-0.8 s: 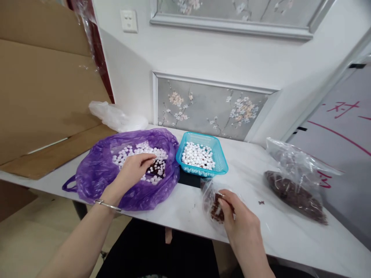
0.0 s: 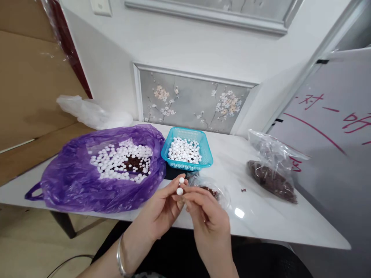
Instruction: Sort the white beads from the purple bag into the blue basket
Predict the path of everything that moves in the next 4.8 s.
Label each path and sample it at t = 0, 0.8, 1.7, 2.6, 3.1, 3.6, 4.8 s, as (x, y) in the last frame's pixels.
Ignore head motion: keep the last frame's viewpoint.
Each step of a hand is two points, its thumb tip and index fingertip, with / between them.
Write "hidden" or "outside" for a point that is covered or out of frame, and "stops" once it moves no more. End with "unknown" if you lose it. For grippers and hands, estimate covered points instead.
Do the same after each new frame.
white bead: (181, 181) (192, 199) (193, 204) (189, 198) hidden hidden hidden
white bead: (180, 191) (181, 219) (181, 222) hidden hidden (173, 172) (196, 200)
left hand: (178, 180)/(183, 176) (191, 195)/(195, 201) (194, 201)/(195, 203) (193, 197)/(191, 200) (186, 144)/(184, 145) (173, 167)/(178, 167) (198, 197)/(199, 198)
right hand: (190, 200)/(180, 200) (197, 208)/(197, 213) (195, 204)/(201, 206) (205, 208)/(200, 195) (207, 197)/(200, 193) (199, 206)/(193, 210) (209, 196)/(206, 193)

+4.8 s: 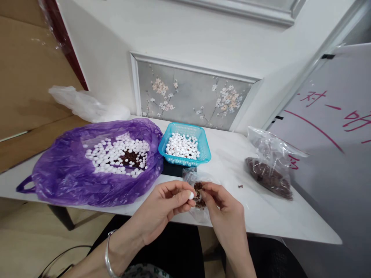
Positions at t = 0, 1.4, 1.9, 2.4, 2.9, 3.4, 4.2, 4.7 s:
white bead: (191, 195) (190, 192) (191, 196) (191, 197) (190, 200) (189, 204) (186, 195) (181, 159)
left hand: (193, 193)/(194, 194) (191, 190)/(194, 189) (192, 195)/(195, 193) (193, 195)/(197, 192) (191, 196)/(199, 194) (191, 200)/(199, 201) (192, 202)/(193, 192) (188, 163)/(187, 155)
right hand: (204, 192)/(202, 189) (203, 197)/(199, 198) (198, 203)/(198, 208) (197, 201)/(196, 209) (195, 204)/(193, 213) (191, 202)/(195, 206) (205, 198)/(200, 198) (197, 196)/(189, 196)

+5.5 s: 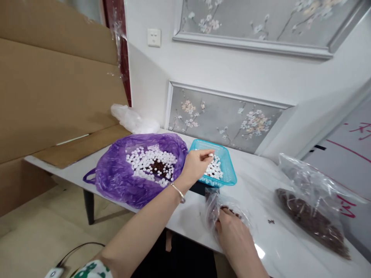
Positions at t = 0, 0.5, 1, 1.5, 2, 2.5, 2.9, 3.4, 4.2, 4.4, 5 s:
white bead: hidden hidden hidden (210, 194) (231, 214) (229, 215) (228, 214) (227, 214) (225, 216) (224, 215) (220, 209)
left hand: (215, 160)/(216, 152) (166, 153)/(166, 149) (161, 160)/(160, 155) (212, 193)/(211, 191) (233, 214)/(235, 211) (233, 214)/(231, 212) (233, 215)/(231, 213) (231, 214)/(230, 213) (227, 217)/(227, 217) (226, 215)/(225, 215) (227, 215)/(225, 207)
right hand: (222, 221)/(213, 220) (225, 215)/(215, 219) (224, 210)/(220, 211) (232, 220)/(231, 219) (239, 225)/(239, 225) (236, 226)/(234, 228) (237, 225)/(233, 226) (233, 223)/(228, 223) (227, 219)/(226, 226) (225, 217)/(225, 224) (237, 218)/(231, 218)

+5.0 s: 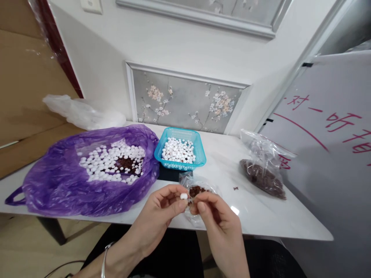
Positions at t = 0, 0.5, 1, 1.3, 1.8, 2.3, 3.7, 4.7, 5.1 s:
white bead: (184, 197) (180, 193) (180, 192) (175, 147) hidden hidden hidden hidden hidden
white bead: hidden hidden hidden hidden hidden (140, 167) (189, 199) (187, 203) (183, 199)
left hand: (190, 201)/(188, 194) (187, 198)/(184, 192) (184, 199)/(183, 190) (175, 154)/(179, 147) (131, 169)/(134, 172) (142, 169)/(146, 170) (192, 200)/(193, 196) (189, 206)/(193, 204) (191, 207)/(189, 196)
right hand: (200, 201)/(196, 202) (218, 198)/(212, 200) (195, 196)/(188, 197) (194, 196)/(187, 200) (197, 196)/(191, 200) (195, 197)/(191, 199) (199, 206)/(195, 208) (196, 205)/(191, 210) (191, 203)/(186, 205)

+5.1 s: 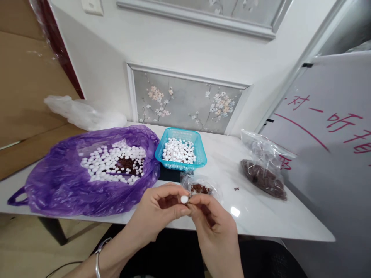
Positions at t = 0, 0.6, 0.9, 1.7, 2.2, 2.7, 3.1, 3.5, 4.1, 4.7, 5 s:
white bead: (184, 199) (175, 192) (171, 187) (169, 186) hidden hidden hidden hidden hidden hidden hidden
white bead: hidden hidden hidden hidden hidden hidden hidden (156, 183) (188, 200) (189, 204) (188, 206)
left hand: (192, 207)/(190, 197) (179, 196)/(180, 188) (177, 192)/(177, 190) (174, 190)/(176, 188) (169, 145)/(169, 136) unknown
right hand: (192, 203)/(188, 205) (207, 205)/(201, 204) (211, 195)/(205, 194) (193, 201)/(187, 199) (193, 198)/(187, 202) (198, 197)/(193, 197) (200, 197)/(193, 196) (194, 203)/(191, 201) (197, 209)/(194, 212) (196, 209)/(193, 214) (194, 210)/(193, 215)

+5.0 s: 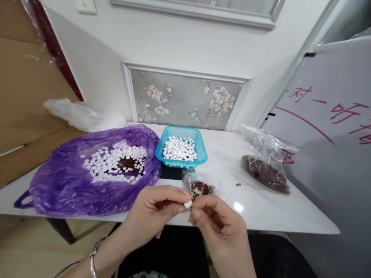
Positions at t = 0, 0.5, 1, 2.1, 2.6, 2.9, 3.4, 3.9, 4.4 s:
white bead: (188, 204) (184, 200) (179, 196) (168, 140) hidden hidden hidden hidden hidden
white bead: hidden hidden hidden hidden hidden hidden (142, 164) (142, 165) (176, 185)
left hand: (188, 207)/(192, 205) (185, 206)/(188, 197) (183, 201)/(182, 194) (174, 144)/(172, 139) (142, 167)/(142, 172) (151, 173)/(149, 172) (143, 173)/(144, 174) (145, 168)/(147, 163) (177, 188)/(180, 181)
right hand: (194, 207)/(193, 213) (198, 203)/(200, 193) (205, 202)/(201, 198) (199, 197)/(191, 199) (194, 195)/(188, 199) (196, 195)/(189, 197) (198, 196)/(192, 198) (195, 193)/(190, 198) (201, 191)/(195, 190)

